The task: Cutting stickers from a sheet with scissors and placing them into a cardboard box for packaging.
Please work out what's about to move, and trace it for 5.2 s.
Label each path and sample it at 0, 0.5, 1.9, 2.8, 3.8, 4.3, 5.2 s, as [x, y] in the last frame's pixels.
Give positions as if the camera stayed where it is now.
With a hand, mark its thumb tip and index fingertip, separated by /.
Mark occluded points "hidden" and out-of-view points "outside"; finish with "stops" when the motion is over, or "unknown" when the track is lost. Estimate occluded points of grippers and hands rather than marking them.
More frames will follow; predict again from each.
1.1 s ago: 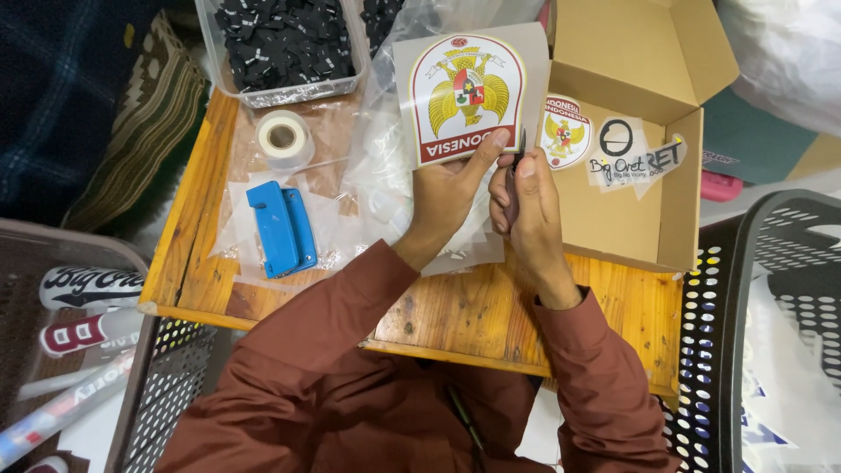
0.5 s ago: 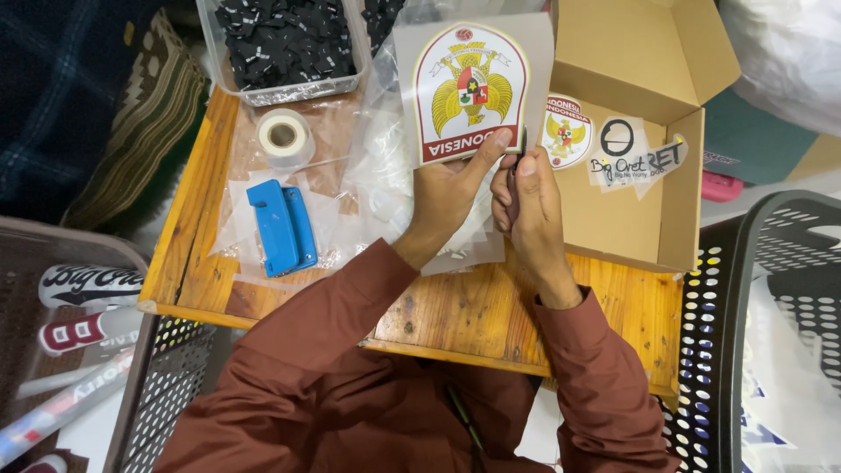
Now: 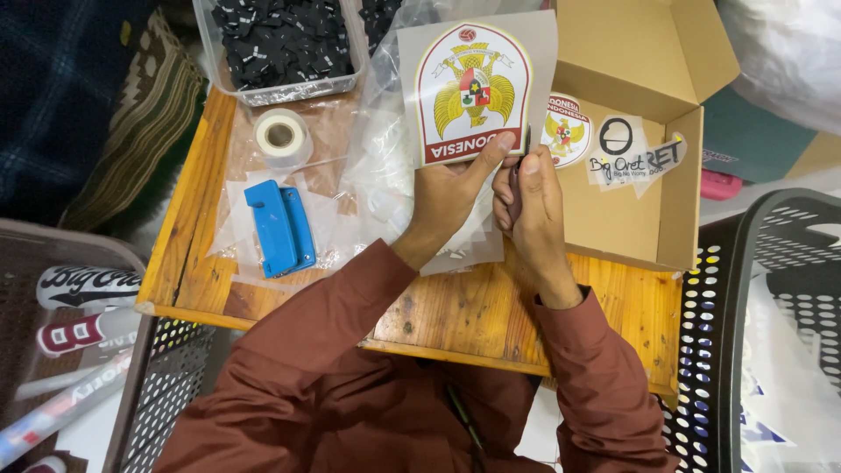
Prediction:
Indonesia emblem sticker sheet: [474, 89] [480, 91] [498, 86] [512, 96] [520, 100] stops
scissors: [519, 171] [523, 173] [539, 168] [548, 172] [555, 175] stops
left hand: [513, 146]/[483, 96] [512, 154]/[488, 105] [507, 137]/[489, 94] [508, 137]/[507, 76] [512, 145]/[510, 79] [512, 146]/[510, 79] [517, 151]/[516, 85]
right hand: [536, 159]/[508, 161] [540, 158]/[512, 160] [556, 151]/[531, 161] [559, 149]/[543, 159] [565, 160]/[542, 136] [566, 157]/[547, 144] [572, 158]/[551, 151]

